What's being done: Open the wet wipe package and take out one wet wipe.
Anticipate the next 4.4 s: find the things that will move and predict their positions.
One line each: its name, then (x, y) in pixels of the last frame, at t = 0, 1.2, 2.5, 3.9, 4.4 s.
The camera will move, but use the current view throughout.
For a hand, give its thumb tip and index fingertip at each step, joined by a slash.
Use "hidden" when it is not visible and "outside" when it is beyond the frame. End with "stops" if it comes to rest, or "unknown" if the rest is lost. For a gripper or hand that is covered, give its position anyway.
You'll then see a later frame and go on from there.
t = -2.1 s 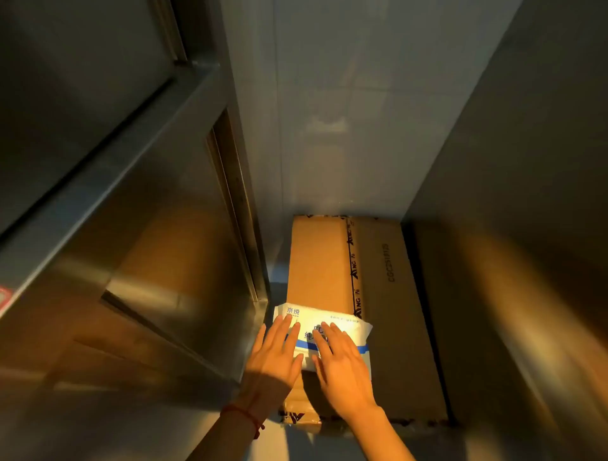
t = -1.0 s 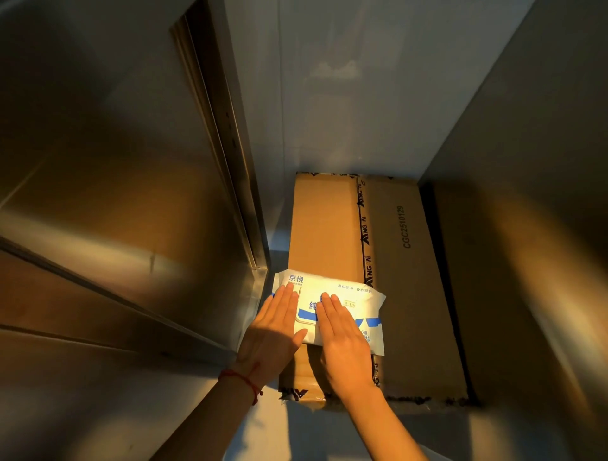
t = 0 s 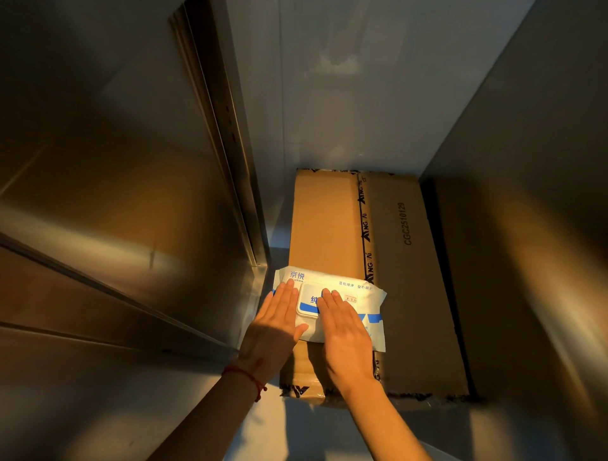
left hand: (298, 343)/(291, 301) (307, 320)/(290, 278) (318, 326)/(303, 285) (313, 320)/(305, 280) (312, 325)/(303, 285)
right hand: (316, 358)/(323, 309) (321, 311)/(332, 266) (311, 283)/(320, 251) (304, 305)/(312, 282) (308, 311)/(314, 271)

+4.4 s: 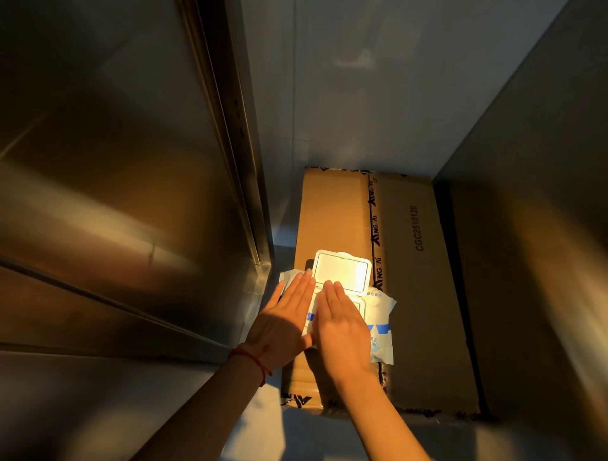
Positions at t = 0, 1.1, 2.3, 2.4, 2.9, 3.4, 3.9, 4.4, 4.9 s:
small white wipe sheet: hidden hidden (355, 315) (360, 314) (364, 316) (369, 317) (360, 319) hidden hidden
right hand: (313, 317)/(320, 275) (336, 345)/(343, 310) (363, 316)/(359, 301) (373, 310)/(369, 299) (381, 315)/(364, 289) (390, 332)/(384, 314) (375, 328)/(371, 312) (356, 339)/(344, 312) (318, 349)/(309, 312)

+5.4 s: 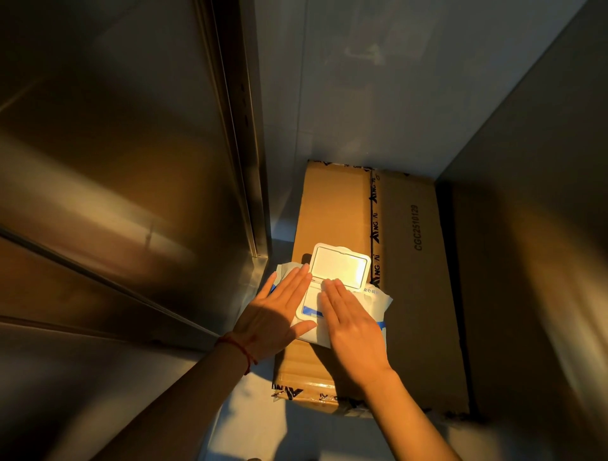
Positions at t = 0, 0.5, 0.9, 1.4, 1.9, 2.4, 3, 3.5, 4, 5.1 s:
right hand: (329, 355)/(326, 306) (330, 355)/(329, 308) (328, 356)/(329, 318) (328, 357)/(329, 318) (330, 354)/(333, 307) (333, 352)/(333, 304) (330, 354)/(330, 305) (332, 361)/(333, 310) stops

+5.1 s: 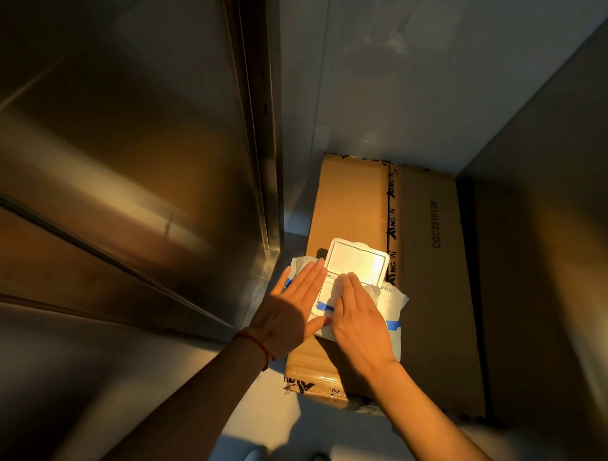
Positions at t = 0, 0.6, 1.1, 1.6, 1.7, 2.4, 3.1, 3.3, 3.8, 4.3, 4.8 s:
right hand: (351, 356)/(350, 305) (343, 349)/(348, 313) (340, 342)/(346, 309) (331, 331)/(341, 307) (331, 332)/(342, 307) (337, 343)/(349, 306) (345, 347)/(353, 304) (344, 348)/(352, 305) (353, 352)/(360, 307) stops

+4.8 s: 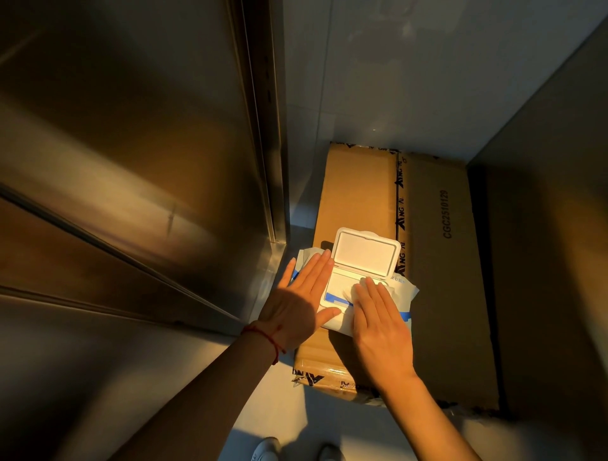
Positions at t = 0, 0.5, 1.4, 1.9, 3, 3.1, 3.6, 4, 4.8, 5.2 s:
right hand: (361, 347)/(361, 300) (355, 338)/(361, 301) (351, 324)/(362, 299) (352, 326)/(362, 302) (353, 322)/(362, 297) (352, 322)/(362, 298) (349, 331)/(356, 302) (348, 344)/(356, 305) (338, 348)/(352, 312) (338, 343)/(353, 312)

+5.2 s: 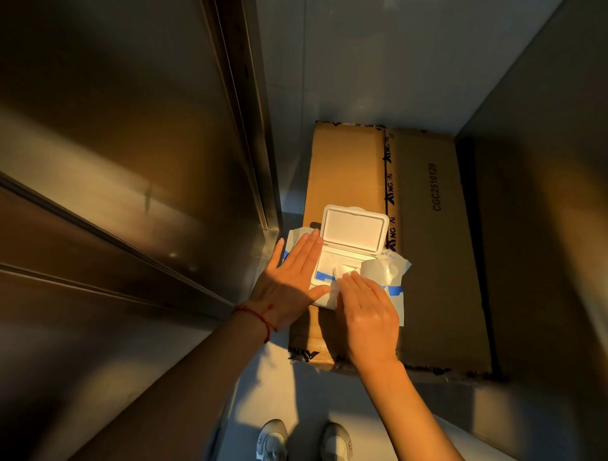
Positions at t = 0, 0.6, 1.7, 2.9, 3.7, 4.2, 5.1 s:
small white wipe sheet: (376, 271) (377, 265) (329, 263) (348, 263) (366, 260) (387, 276) (444, 338)
left hand: (325, 285)/(313, 244) (322, 288)/(311, 245) (329, 278)/(317, 231) (325, 277)/(308, 230) (367, 271)/(362, 198) (375, 281)/(385, 222) (428, 400)/(411, 315)
right hand: (332, 318)/(344, 286) (335, 311)/(348, 279) (349, 282)/(352, 262) (370, 267)/(379, 244) (394, 258)/(397, 234) (404, 303)/(412, 270) (443, 355)/(473, 303)

